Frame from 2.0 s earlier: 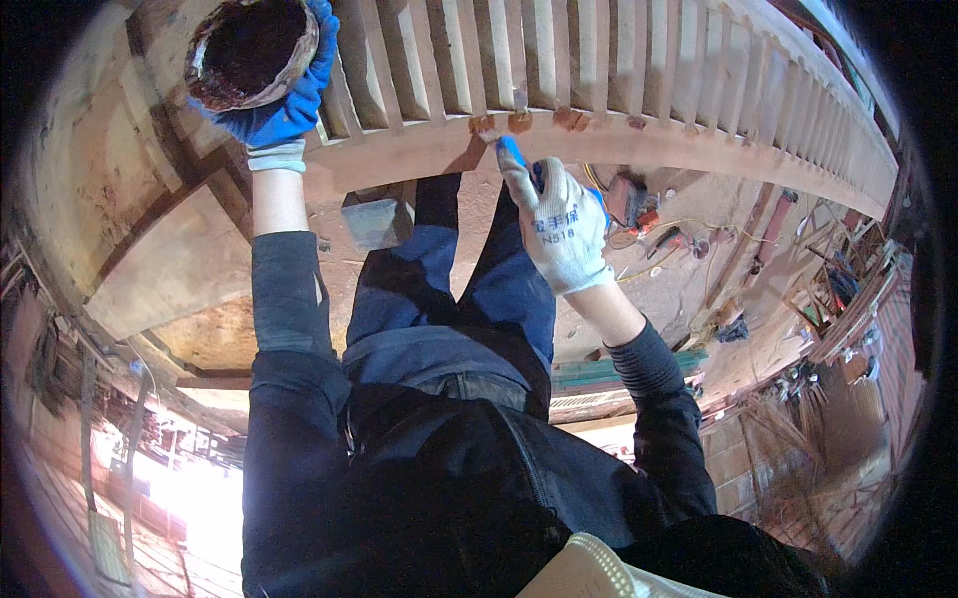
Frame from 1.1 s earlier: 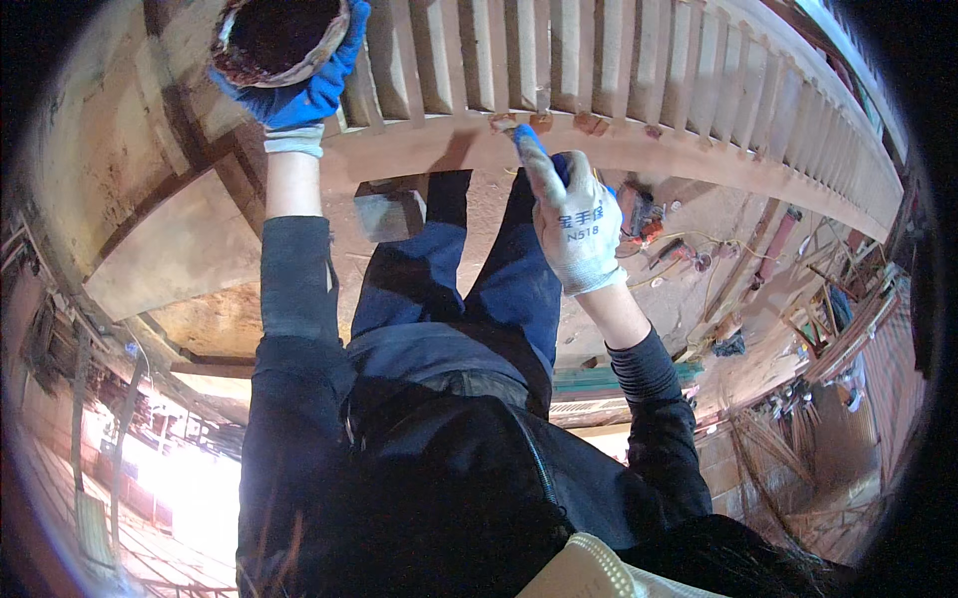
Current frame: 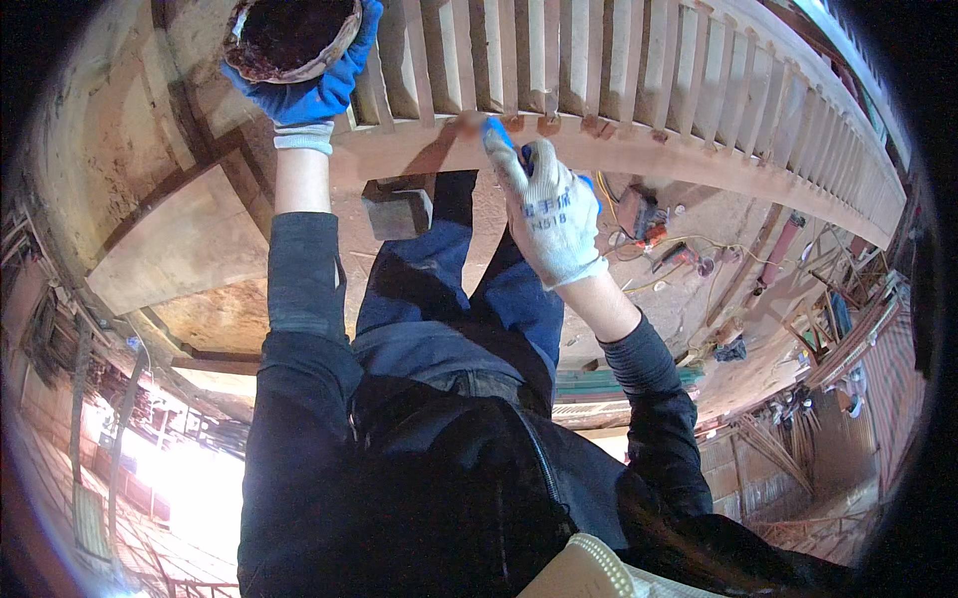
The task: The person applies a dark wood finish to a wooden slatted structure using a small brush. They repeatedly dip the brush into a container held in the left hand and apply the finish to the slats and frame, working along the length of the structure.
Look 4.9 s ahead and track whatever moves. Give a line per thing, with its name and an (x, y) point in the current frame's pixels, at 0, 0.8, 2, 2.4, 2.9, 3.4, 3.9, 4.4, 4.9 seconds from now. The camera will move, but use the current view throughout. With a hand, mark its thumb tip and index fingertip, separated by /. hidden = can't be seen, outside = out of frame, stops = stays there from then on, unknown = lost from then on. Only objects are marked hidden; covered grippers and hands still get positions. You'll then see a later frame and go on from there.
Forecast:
round tub of dark brown paste: (293, 30) (289, 28) (281, 29) (275, 39) (276, 59) (278, 60) (293, 54) (286, 52) (281, 57)
small metal putty knife: (482, 126) (551, 164) (562, 126) (567, 139) outside outside outside outside outside
left hand: (234, 51)/outside (224, 58)/outside (224, 55)/outside (226, 61)/outside (221, 83)/(288, 11) (234, 73)/(303, 9) (244, 64)/(294, 9) (239, 66)/(300, 4) (223, 86)/(296, 8)
right hand: (512, 178)/(490, 126) (578, 213)/(566, 162) (588, 187)/(574, 132) (595, 186)/(583, 142) (562, 25)/outside (566, 34)/outside (545, 20)/outside (515, 23)/outside (519, 14)/outside

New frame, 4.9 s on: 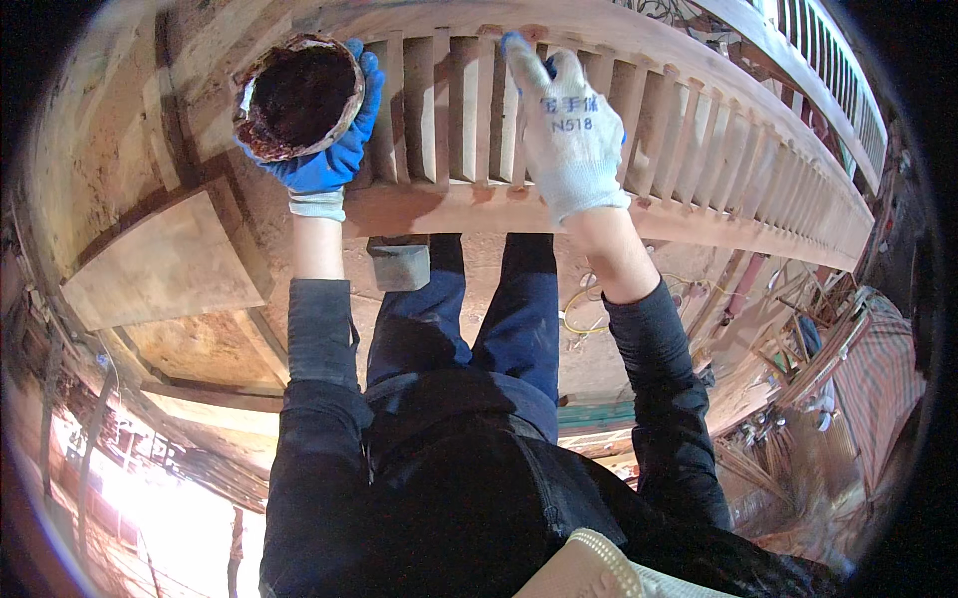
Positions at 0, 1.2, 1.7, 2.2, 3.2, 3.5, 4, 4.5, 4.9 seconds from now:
round tub of dark brown paste: (301, 97) (305, 94) (309, 90) (313, 91) (312, 93) (315, 90) stops
small metal putty knife: (501, 39) (567, 36) (453, 41) (456, 25) (460, 46) (465, 48) (461, 44) (465, 27) (489, 45)
left hand: (239, 117)/(322, 47) (255, 105)/(321, 49) (247, 113)/(318, 47) (263, 100)/(323, 49) (261, 104)/(317, 50) (268, 101)/(322, 50) (264, 104)/(325, 49) (256, 108)/(322, 47) (256, 111)/(326, 47)
right hand: (537, 89)/(518, 42) (598, 96)/(578, 42) (488, 95)/(464, 57) (497, 88)/(461, 40) (510, 98)/(477, 49) (514, 97)/(480, 48) (508, 96)/(467, 44) (506, 84)/(477, 38) (526, 104)/(501, 49)

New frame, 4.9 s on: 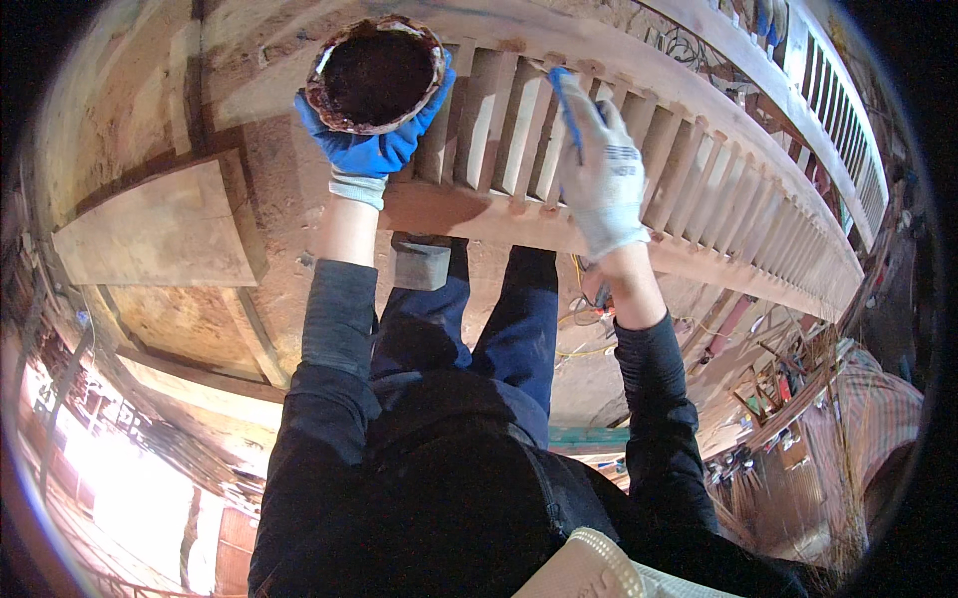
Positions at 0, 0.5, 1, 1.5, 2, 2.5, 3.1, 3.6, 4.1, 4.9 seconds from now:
round tub of dark brown paste: (377, 76) (396, 75) (349, 75) (357, 74) (364, 72) (360, 72) (363, 68) (362, 70) (370, 78) hidden
small metal putty knife: (549, 70) (561, 79) (488, 43) (486, 64) (491, 34) (485, 60) (483, 28) (510, 68) (497, 226) (456, 194)
left hand: (309, 84)/(391, 37) (300, 94)/(375, 41) (282, 108)/(361, 36) (292, 94)/(374, 38) (282, 110)/(362, 40) (283, 107)/(367, 34) (283, 106)/(354, 38) (280, 104)/(375, 27) (280, 81)/(369, 11) (285, 73)/(376, 6)
right hand: (572, 131)/(560, 77) (600, 105)/(571, 75) (518, 96)/(498, 48) (520, 118)/(501, 67) (540, 92)/(502, 44) (521, 115)/(496, 77) (524, 82)/(502, 42) (550, 118)/(532, 73) (522, 266)/(514, 225) (488, 237)/(461, 203)

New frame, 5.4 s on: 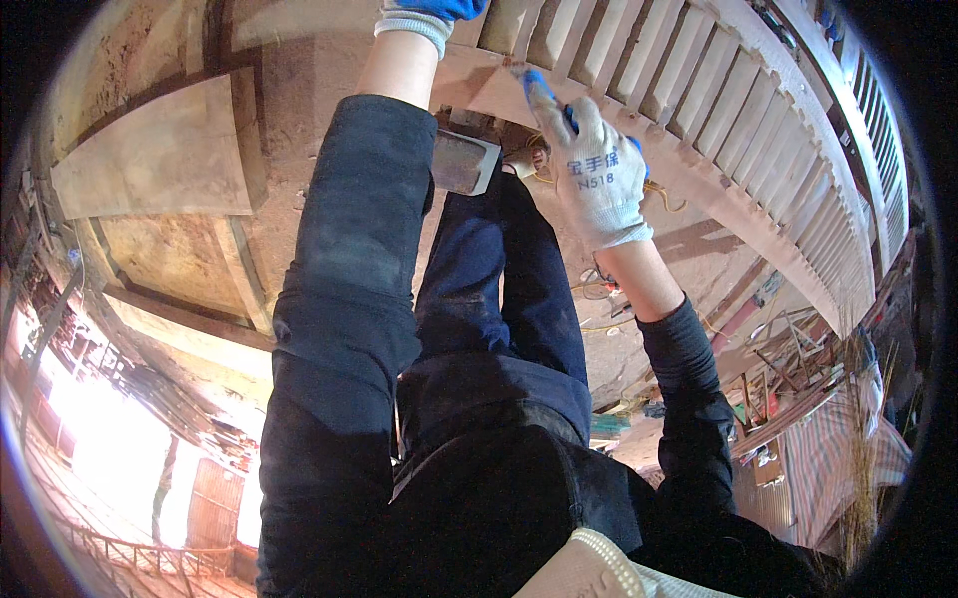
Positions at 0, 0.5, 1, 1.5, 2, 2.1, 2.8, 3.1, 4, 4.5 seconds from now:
small metal putty knife: (524, 75) (525, 86) (525, 73) (515, 93) (515, 63) (499, 94) (559, 94) (554, 92) (574, 95) (569, 94)
right hand: (553, 132)/(531, 87) (559, 137)/(536, 93) (546, 137)/(529, 91) (546, 155)/(522, 103) (542, 123)/(523, 76) (539, 142)/(517, 96) (574, 160)/(567, 107) (571, 157)/(562, 110) (607, 102)/(594, 98) (602, 153)/(583, 112)

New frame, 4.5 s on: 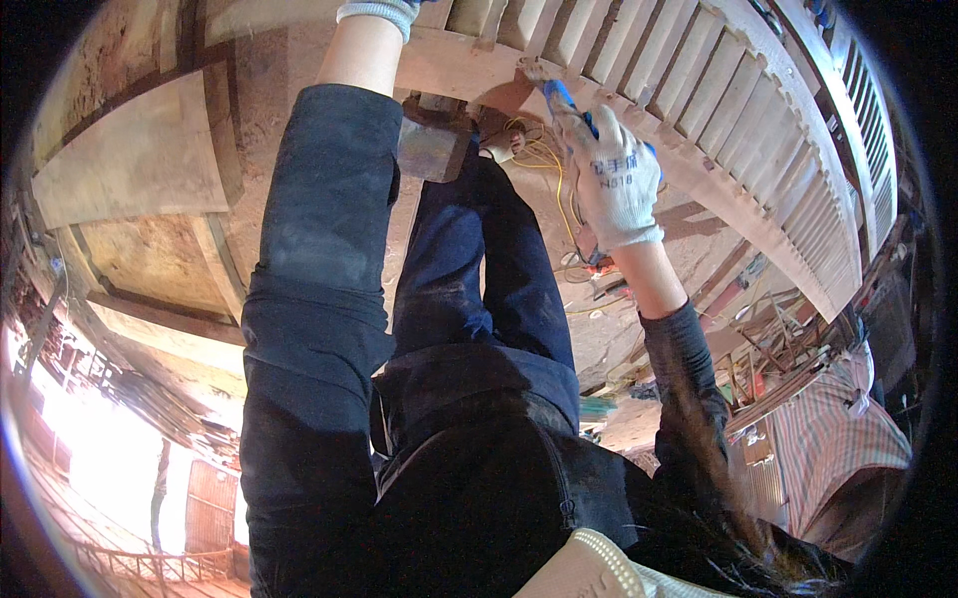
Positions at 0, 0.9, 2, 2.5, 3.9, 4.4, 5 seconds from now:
small metal putty knife: (540, 78) (528, 79) (423, 120) hidden outside (599, 173) (573, 94)
right hand: (577, 137)/(555, 96) (549, 141)/(533, 97) (450, 183)/(430, 145) (625, 7)/outside outside (622, 192)/(606, 164) (585, 152)/(584, 107)

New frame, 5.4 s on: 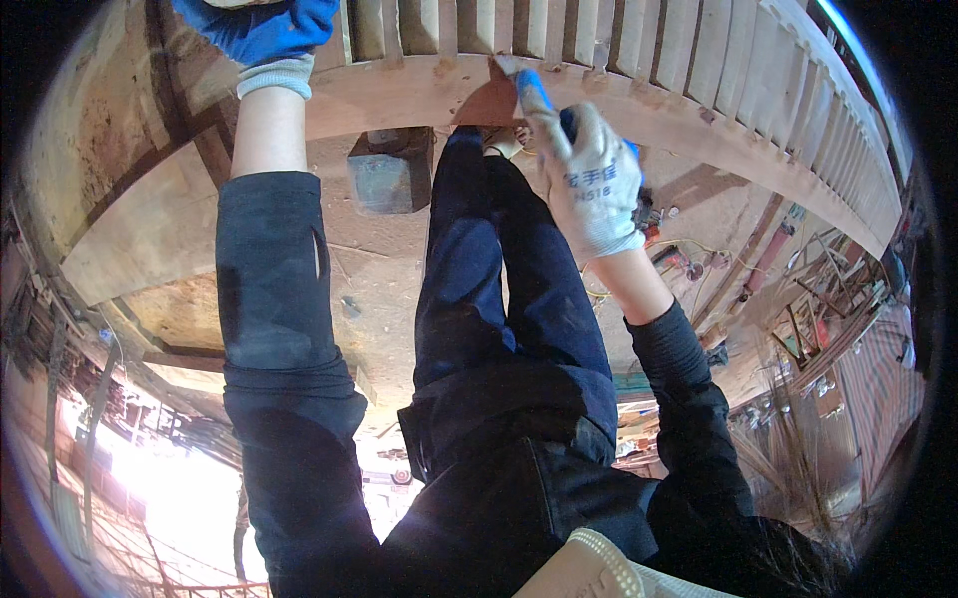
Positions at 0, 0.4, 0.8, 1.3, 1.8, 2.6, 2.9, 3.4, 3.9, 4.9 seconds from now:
round tub of dark brown paste: (247, 1) outside outside outside hidden hidden hidden hidden outside outside
small metal putty knife: (513, 70) (502, 94) (528, 77) (511, 80) (529, 74) (464, 70) (461, 68) (467, 95) (502, 150) (656, 198)
right hand: (543, 138)/(529, 101) (537, 153)/(518, 106) (551, 150)/(533, 92) (544, 145)/(525, 91) (560, 146)/(539, 88) (504, 136)/(475, 84) (502, 133)/(472, 75) (514, 141)/(487, 92) (546, 203)/(524, 149) (675, 232)/(646, 185)

